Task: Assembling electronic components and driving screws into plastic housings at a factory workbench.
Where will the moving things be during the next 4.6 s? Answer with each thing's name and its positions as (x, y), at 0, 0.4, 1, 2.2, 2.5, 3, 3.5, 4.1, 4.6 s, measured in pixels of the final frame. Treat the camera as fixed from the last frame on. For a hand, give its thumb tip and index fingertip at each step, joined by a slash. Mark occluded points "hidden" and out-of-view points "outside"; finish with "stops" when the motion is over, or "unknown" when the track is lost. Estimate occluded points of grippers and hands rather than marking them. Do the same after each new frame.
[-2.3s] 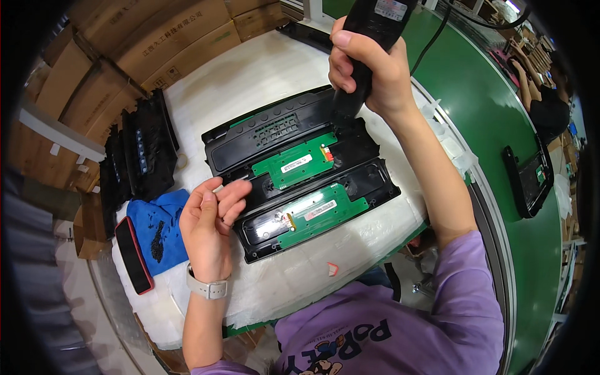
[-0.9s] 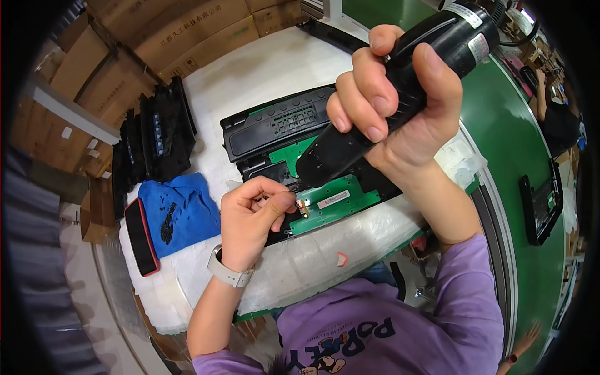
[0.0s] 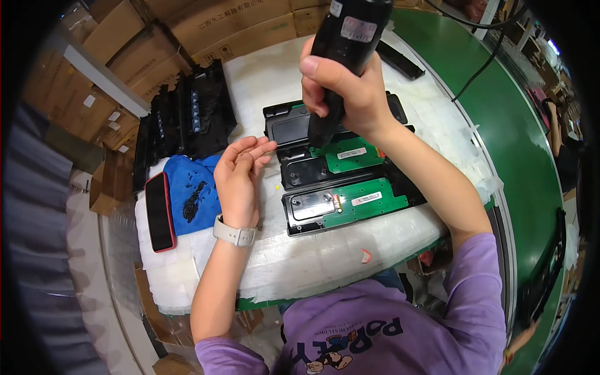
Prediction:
black electric screwdriver: (343, 54) (316, 59) (331, 66) (398, 107) (377, 125) (365, 132) (381, 150) (414, 130) (408, 141)
left hand: (246, 146)/(256, 138) (243, 142)/(255, 140) (269, 155)/(271, 147) (295, 156)/(306, 162) (297, 174)/(309, 162) (305, 171)/(314, 162) (309, 170)/(331, 165) (327, 178)/(338, 177) (333, 188)/(336, 185)
right hand: (303, 65)/(309, 77) (280, 74)/(294, 84) (293, 87)/(293, 81) (381, 100)/(365, 108) (349, 135)/(337, 119) (322, 164)/(330, 142) (452, 121)/(387, 97) (491, 99)/(445, 73) (484, 119)/(431, 87)

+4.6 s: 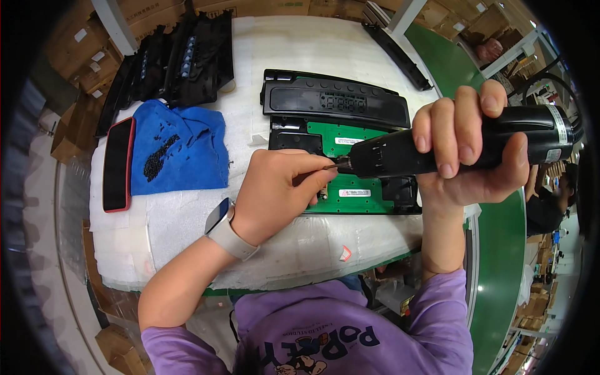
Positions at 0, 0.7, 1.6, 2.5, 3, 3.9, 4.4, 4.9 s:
black electric screwdriver: (455, 142) (454, 136) (446, 111) (464, 151) (451, 144) (460, 156) (466, 159) (462, 151)
left hand: (328, 174)/(332, 171) (328, 187)/(332, 184) (326, 166)/(320, 180) (334, 189)/(337, 185) (336, 193)/(338, 189) (300, 141)/(314, 145) (320, 153)/(316, 145) (336, 173)/(335, 178)
right hand: (529, 147)/(494, 102) (513, 136)/(471, 95) (396, 127)/(394, 118) (536, 159)/(509, 117) (510, 116)/(482, 91) (397, 191)/(396, 145) (416, 200)/(398, 148) (527, 147)/(500, 115)

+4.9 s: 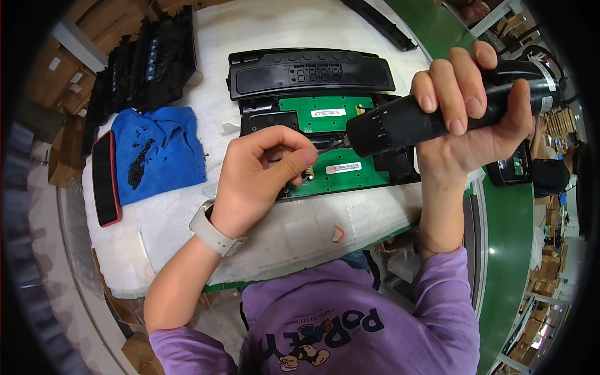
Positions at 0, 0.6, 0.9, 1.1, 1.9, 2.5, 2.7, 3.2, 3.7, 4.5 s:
black electric screwdriver: (452, 109) (446, 122) (448, 125) (445, 120) (442, 189) (462, 160) (454, 153) (460, 141) (453, 143) (490, 93)
left hand: (312, 151)/(312, 155) (312, 163)/(310, 160) (312, 162)/(311, 166) (316, 163)/(319, 169) (301, 130)/(322, 151) (264, 103)/(318, 112) (281, 118)/(343, 137) (324, 156)/(332, 167) (331, 181)/(334, 177) (131, 167)/(124, 160)
right hand: (530, 100)/(492, 61) (534, 126)/(493, 72) (537, 133)/(498, 78) (537, 120)/(490, 70) (394, 272)/(389, 198) (531, 212)/(500, 144) (541, 195)/(511, 128) (548, 164)/(525, 110) (545, 154)/(515, 98) (476, 91)/(437, 64)

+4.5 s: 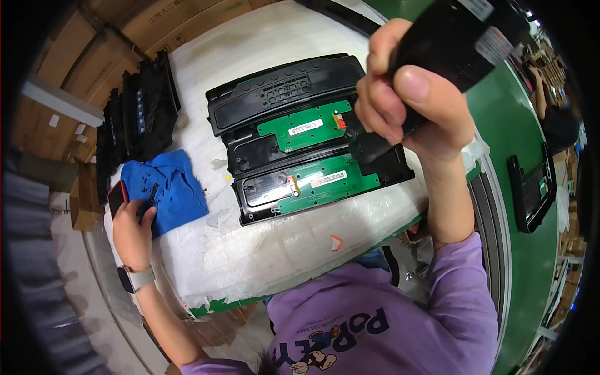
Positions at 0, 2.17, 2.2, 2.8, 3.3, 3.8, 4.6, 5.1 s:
black electric screwdriver: (439, 67) (456, 96) (454, 99) (438, 90) (439, 93) (440, 132) (473, 137) (462, 159)
left hand: (144, 209)/(137, 204) (281, 172)/(282, 172) (279, 173)/(280, 172) (296, 182)/(296, 179) (288, 174)/(292, 174) (307, 197)/(308, 189) (316, 216)/(315, 182) (312, 207)/(313, 188)
right hand: (415, 73)/(372, 55) (462, 94)/(407, 68) (444, 101)/(395, 75) (353, 159)/(363, 121) (380, 147)/(358, 108) (516, 104)/(464, 67) (478, 171)/(429, 110) (385, 205)/(387, 157)

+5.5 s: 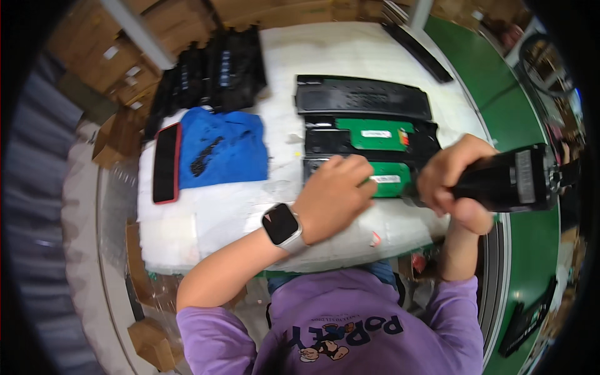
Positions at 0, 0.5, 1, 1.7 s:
black electric screwdriver: (492, 181) (491, 169) (478, 164) (489, 155)
left hand: (368, 205)/(372, 187) (208, 151)/(204, 148) (208, 141)/(207, 138) (290, 141)/(294, 136)
right hand: (459, 207)/(450, 175) (523, 187)/(500, 153) (506, 178)/(479, 147) (533, 167)/(492, 112)

